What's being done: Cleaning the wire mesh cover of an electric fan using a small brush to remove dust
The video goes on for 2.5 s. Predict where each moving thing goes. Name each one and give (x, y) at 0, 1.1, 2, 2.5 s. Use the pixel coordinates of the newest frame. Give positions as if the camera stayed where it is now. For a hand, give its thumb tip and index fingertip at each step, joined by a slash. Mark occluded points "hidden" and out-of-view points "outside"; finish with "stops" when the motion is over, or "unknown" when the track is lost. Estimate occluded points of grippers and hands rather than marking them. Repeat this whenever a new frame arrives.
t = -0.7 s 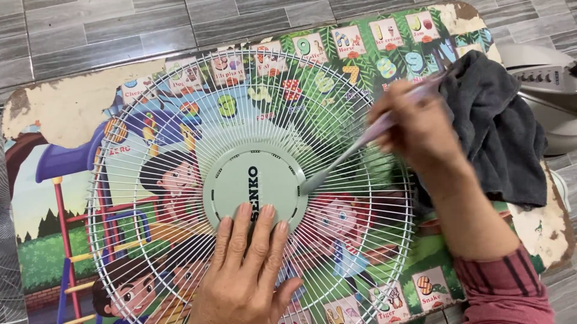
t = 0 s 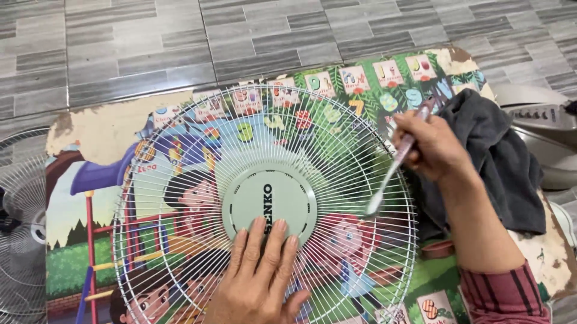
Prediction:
purple toothbrush: (399, 157) (405, 162) (391, 197) (397, 207)
right hand: (402, 118)/(406, 133) (403, 126)/(409, 138) (383, 162)/(392, 173) (376, 176)/(392, 191)

